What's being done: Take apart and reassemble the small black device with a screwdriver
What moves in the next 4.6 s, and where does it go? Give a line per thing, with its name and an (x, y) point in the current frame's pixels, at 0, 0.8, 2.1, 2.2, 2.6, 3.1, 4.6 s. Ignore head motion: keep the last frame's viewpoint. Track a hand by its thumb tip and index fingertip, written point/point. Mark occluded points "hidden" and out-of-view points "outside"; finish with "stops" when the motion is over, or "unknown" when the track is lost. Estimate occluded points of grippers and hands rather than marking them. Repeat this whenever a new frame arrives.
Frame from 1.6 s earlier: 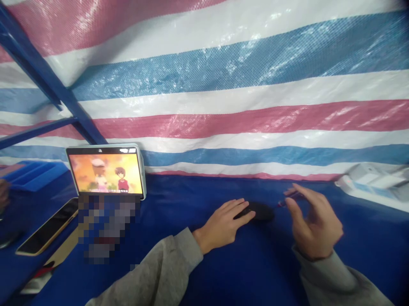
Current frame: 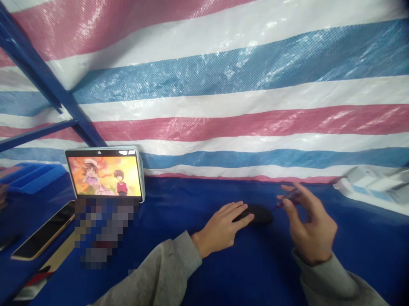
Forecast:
small black device (computer mouse): (254, 214) (254, 214) (239, 206) (240, 207) (243, 209) (247, 212) (247, 213)
small red-and-blue-handled screwdriver: (284, 201) (284, 202) (251, 238) stops
left hand: (234, 225)/(253, 217) (235, 225)/(253, 217) (228, 200)/(233, 197) (229, 200)/(234, 197) (233, 203)/(237, 196) (235, 209)/(238, 204) (233, 210)/(239, 213)
right hand: (284, 199)/(297, 180) (283, 200)/(300, 180) (259, 242)/(255, 238) (260, 242)/(256, 239) (252, 218)/(251, 197) (252, 219)/(251, 205) (252, 219)/(250, 205)

